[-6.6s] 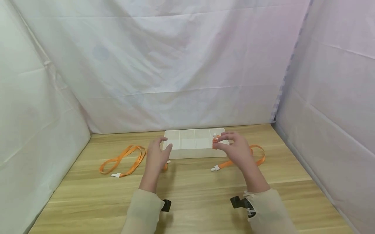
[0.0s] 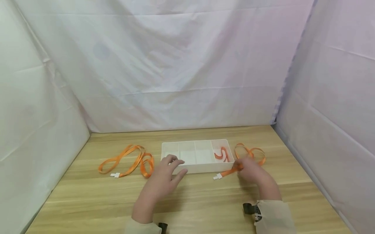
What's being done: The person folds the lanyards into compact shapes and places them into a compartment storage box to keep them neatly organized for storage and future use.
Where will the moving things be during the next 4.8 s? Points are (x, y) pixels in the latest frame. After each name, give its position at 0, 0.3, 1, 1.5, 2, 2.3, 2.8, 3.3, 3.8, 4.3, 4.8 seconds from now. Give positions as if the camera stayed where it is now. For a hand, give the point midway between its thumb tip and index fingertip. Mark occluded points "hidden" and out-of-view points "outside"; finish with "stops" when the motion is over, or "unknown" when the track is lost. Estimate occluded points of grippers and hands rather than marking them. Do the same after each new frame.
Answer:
orange lanyard with white clip: (245, 161) (245, 162) (241, 168) (239, 177) (234, 180) (233, 181) (218, 180) (221, 189) (221, 193) stops
left hand: (185, 168) (189, 172) (199, 181) (202, 189) (197, 195) (195, 195) (193, 194) (188, 193) stops
right hand: (239, 173) (238, 175) (234, 182) (223, 189) (215, 189) (216, 195) (219, 182) (216, 191) (220, 193) (221, 197) (220, 193)

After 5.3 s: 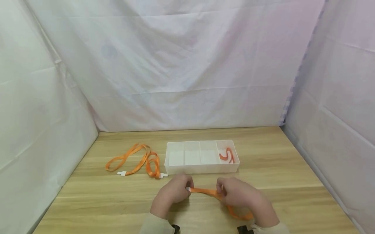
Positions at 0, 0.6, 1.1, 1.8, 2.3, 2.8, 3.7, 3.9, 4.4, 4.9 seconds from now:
orange lanyard with white clip: (221, 196) (217, 194) (218, 193) (217, 191) (211, 192) (212, 189) (214, 199) (213, 198) (204, 191) (203, 164)
left hand: (190, 194) (190, 193) (190, 193) (190, 193) (191, 193) (190, 193) (190, 194) (190, 194) (199, 192) (208, 167)
right hand: (222, 199) (219, 200) (220, 196) (215, 196) (214, 201) (215, 191) (214, 194) (212, 188) (200, 174) (201, 154)

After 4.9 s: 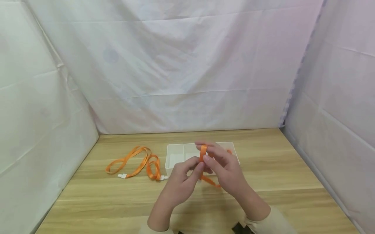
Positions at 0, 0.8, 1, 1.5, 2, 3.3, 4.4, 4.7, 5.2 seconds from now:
orange lanyard with white clip: (203, 166) (204, 166) (204, 167) (204, 170) (206, 173) (208, 170) (206, 161) (203, 158) (198, 158)
left hand: (208, 168) (201, 158) (202, 159) (200, 160) (203, 163) (213, 166) (213, 174) (211, 171) (205, 164)
right hand: (201, 155) (199, 156) (200, 158) (200, 156) (201, 154) (201, 151) (201, 143) (209, 150) (206, 176)

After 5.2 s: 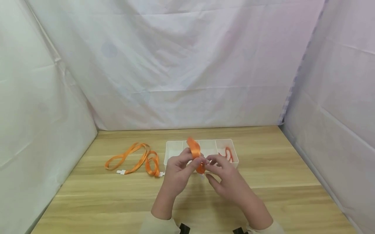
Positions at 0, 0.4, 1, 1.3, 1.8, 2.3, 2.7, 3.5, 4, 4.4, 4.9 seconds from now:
left hand: (204, 162) (199, 159) (198, 158) (199, 157) (200, 158) (195, 150) (196, 151) (196, 152) (198, 152) (198, 153) (195, 151)
right hand: (205, 173) (203, 179) (201, 184) (201, 181) (200, 180) (206, 181) (208, 184) (210, 175) (214, 167) (208, 191) (208, 184)

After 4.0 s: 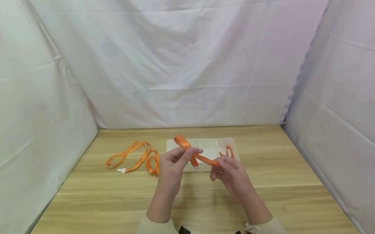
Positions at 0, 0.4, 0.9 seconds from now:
right hand: (214, 167) (208, 191) (208, 184)

